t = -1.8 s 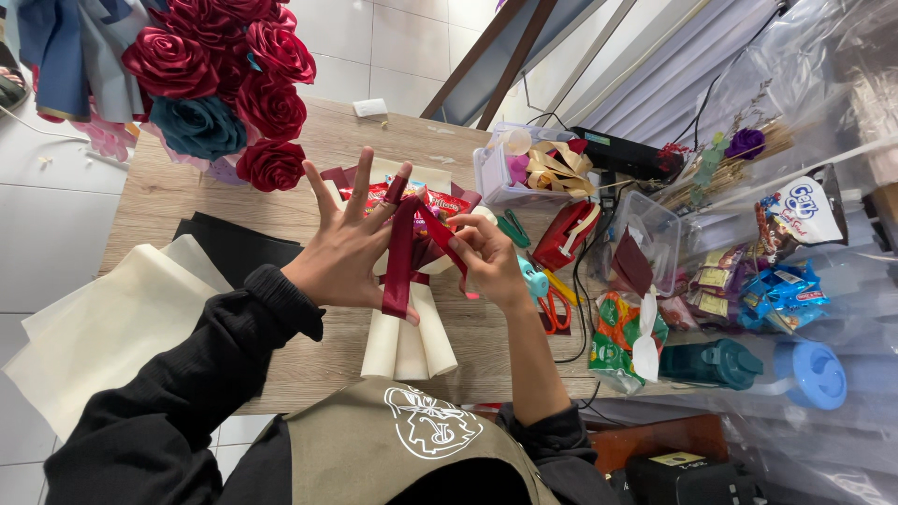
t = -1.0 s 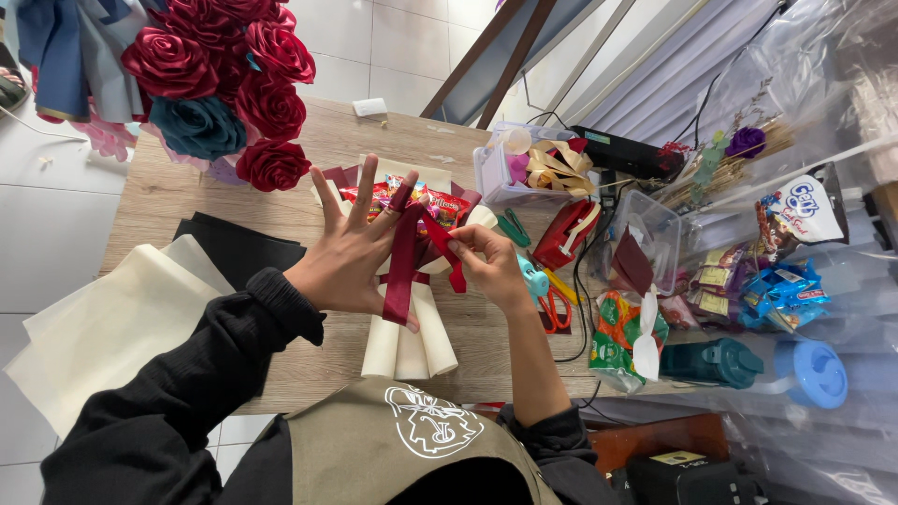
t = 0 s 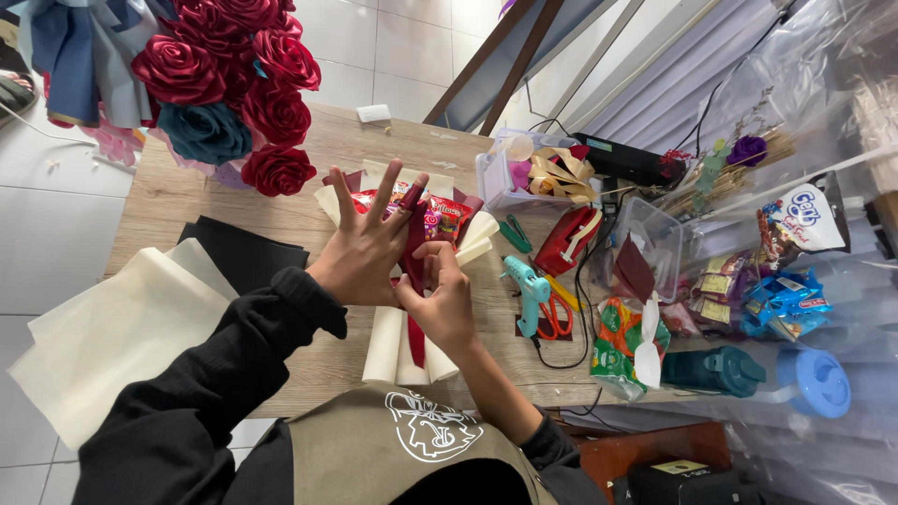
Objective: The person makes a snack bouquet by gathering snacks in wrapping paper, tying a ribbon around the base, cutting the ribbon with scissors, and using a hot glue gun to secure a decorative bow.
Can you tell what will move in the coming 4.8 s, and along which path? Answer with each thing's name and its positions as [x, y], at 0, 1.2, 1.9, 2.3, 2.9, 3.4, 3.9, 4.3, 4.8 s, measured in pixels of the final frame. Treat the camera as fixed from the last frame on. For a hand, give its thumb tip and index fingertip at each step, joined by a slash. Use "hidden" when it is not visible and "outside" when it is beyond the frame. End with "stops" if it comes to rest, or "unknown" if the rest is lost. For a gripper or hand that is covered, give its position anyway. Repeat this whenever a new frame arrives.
dark red satin ribbon bow: [414, 245] [406, 251] [411, 261] [409, 277] [423, 270] [424, 266] [430, 261] [427, 262] [415, 275]
left hand: [403, 280]/[426, 203] [425, 308]/[413, 184] [432, 320]/[418, 187] [428, 322]/[422, 191] [439, 328]/[447, 210] [444, 332]/[440, 203] [439, 333]/[447, 215] [441, 325]/[448, 221] [432, 344]/[421, 216]
right hand: [405, 281]/[416, 259] [463, 269]/[447, 268] [442, 277]/[428, 271] [416, 303]/[412, 288] [420, 260]/[417, 253] [436, 255]/[428, 235] [442, 263]/[448, 252] [430, 266]/[436, 241] [455, 248]/[464, 246]

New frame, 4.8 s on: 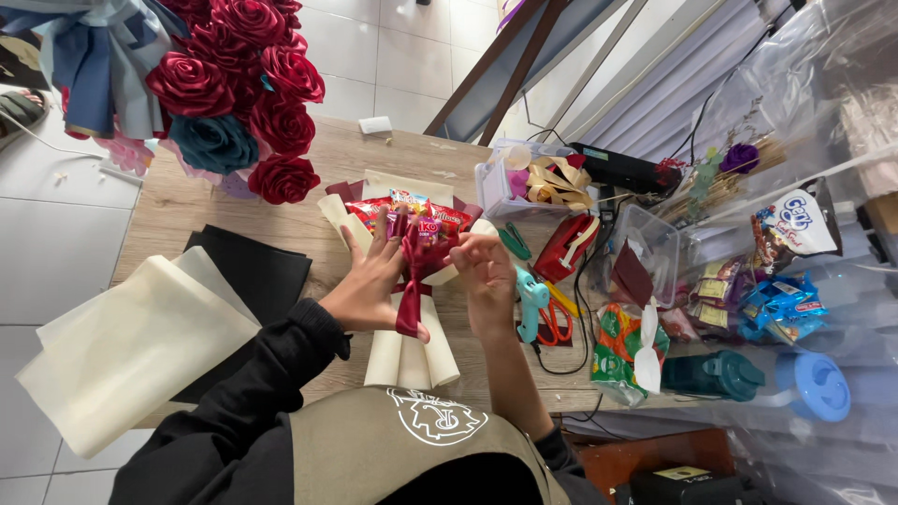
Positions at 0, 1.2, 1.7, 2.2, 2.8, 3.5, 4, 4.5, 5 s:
dark red satin ribbon bow: [414, 278] [416, 274] [413, 268] [419, 261] [416, 247] [399, 249] [404, 256] [396, 266] [391, 261]
left hand: [432, 345]/[420, 221] [428, 362]/[429, 245] [425, 354]/[426, 236] [431, 325]/[410, 208] [433, 303]/[425, 231] [422, 298]/[383, 167] [417, 303]/[398, 177] [397, 291]/[401, 187] [393, 292]/[392, 184]
right hand: [453, 251]/[461, 249] [434, 267]/[420, 264] [420, 273]/[435, 255] [426, 267]/[432, 250] [439, 264]/[440, 254] [435, 293]/[428, 287] [471, 310]/[465, 315] [514, 306]/[513, 285] [509, 309]/[509, 288]

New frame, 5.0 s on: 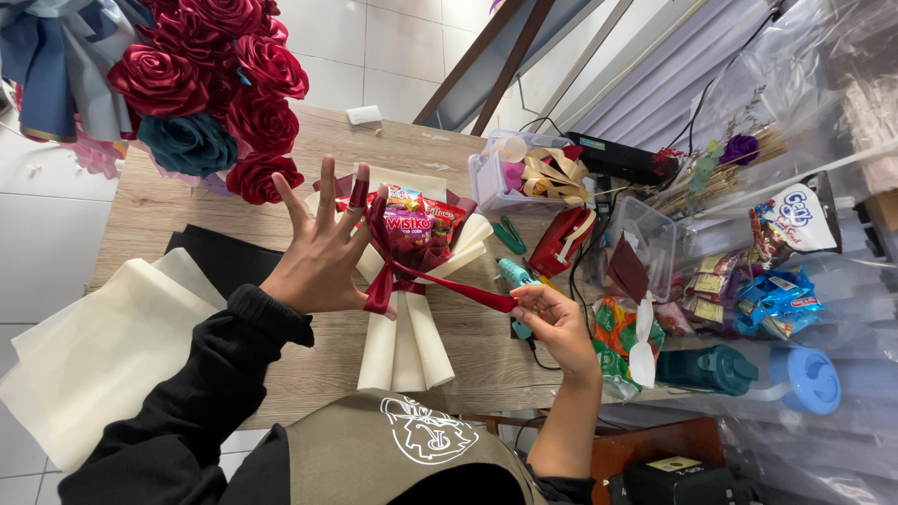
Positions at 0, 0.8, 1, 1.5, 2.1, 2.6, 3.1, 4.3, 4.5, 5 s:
dark red satin ribbon bow: [387, 265] [405, 285] [410, 280] [413, 276] [433, 295] [525, 255] [454, 261] [415, 261] [425, 264] [419, 276]
left hand: [391, 299]/[388, 187] [411, 324]/[427, 214] [413, 326]/[419, 213] [427, 339]/[416, 221] [376, 245]/[396, 273] [382, 220]/[360, 179] [451, 266]/[451, 247] [418, 258]/[423, 231] [424, 281]/[428, 254] [430, 269]/[426, 247]
right hand: [509, 312]/[509, 290] [409, 296]/[401, 282] [418, 287]/[409, 280] [426, 271]/[419, 268] [473, 306]/[462, 302] [537, 271]/[537, 264] [468, 268]/[472, 250] [456, 252]/[464, 229] [436, 255]/[444, 236] [431, 265]/[425, 254]

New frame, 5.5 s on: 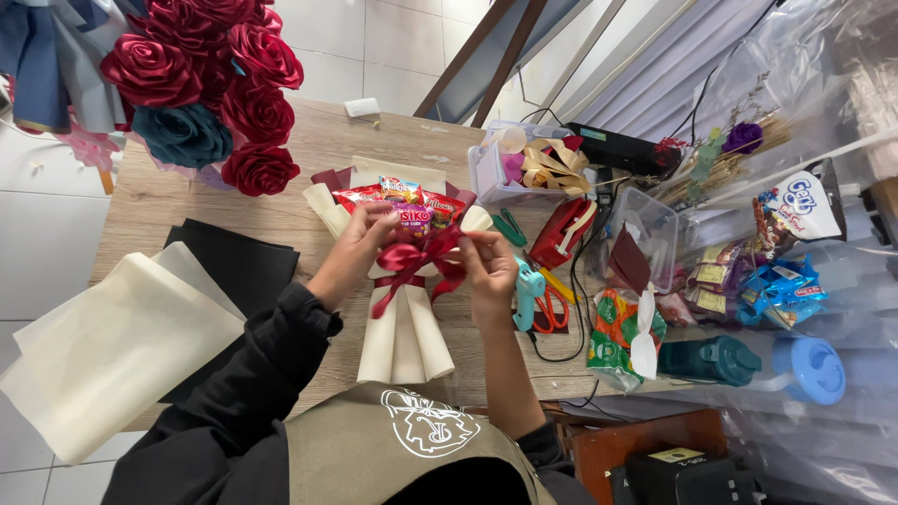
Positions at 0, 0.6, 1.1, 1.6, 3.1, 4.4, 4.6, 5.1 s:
left hand: [395, 215]/[390, 206] [422, 245]/[400, 212] [422, 253]/[409, 226] [406, 247]/[386, 224] [431, 252]/[426, 256] [418, 246]/[414, 241] [400, 246]/[407, 238] [416, 251]/[412, 246]
right hand: [463, 239]/[465, 234] [452, 256]/[468, 238] [423, 263]/[434, 244] [423, 265]/[429, 254] [439, 257]/[438, 255] [425, 251]/[422, 252] [428, 244]/[428, 251] [429, 244]/[432, 244]

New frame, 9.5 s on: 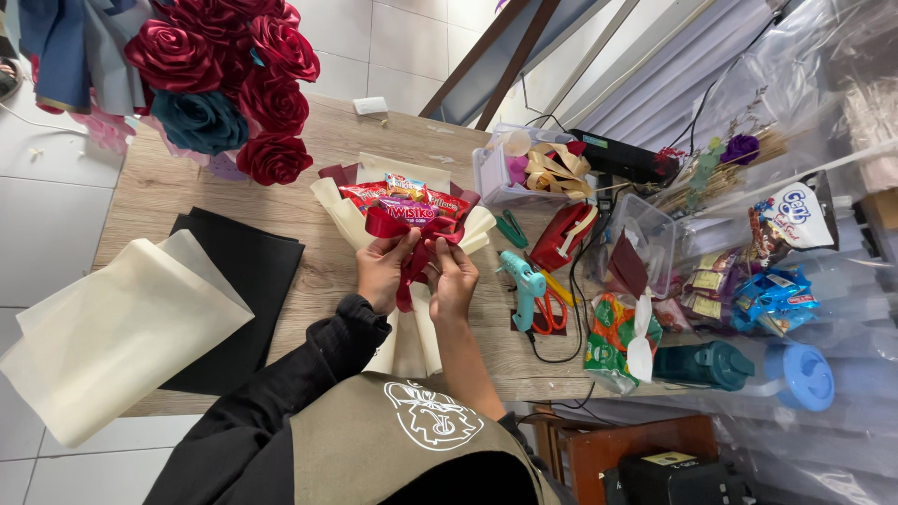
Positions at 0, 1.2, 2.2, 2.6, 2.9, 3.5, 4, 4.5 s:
dark red satin ribbon bow: [425, 234] [430, 245] stops
left hand: [421, 230]/[417, 231] [422, 242]/[415, 227] [432, 237]/[428, 240] [430, 240]/[427, 246] [428, 253]/[424, 257] [444, 257]/[435, 256] [425, 248]/[421, 249] [439, 245]/[427, 245]
right hand: [439, 239]/[436, 238] [443, 246]/[444, 246] [448, 244]/[444, 243] [450, 244]/[447, 243] [456, 245]/[457, 237] [449, 274]/[480, 236] [425, 269]/[456, 240] [437, 254]/[435, 255]

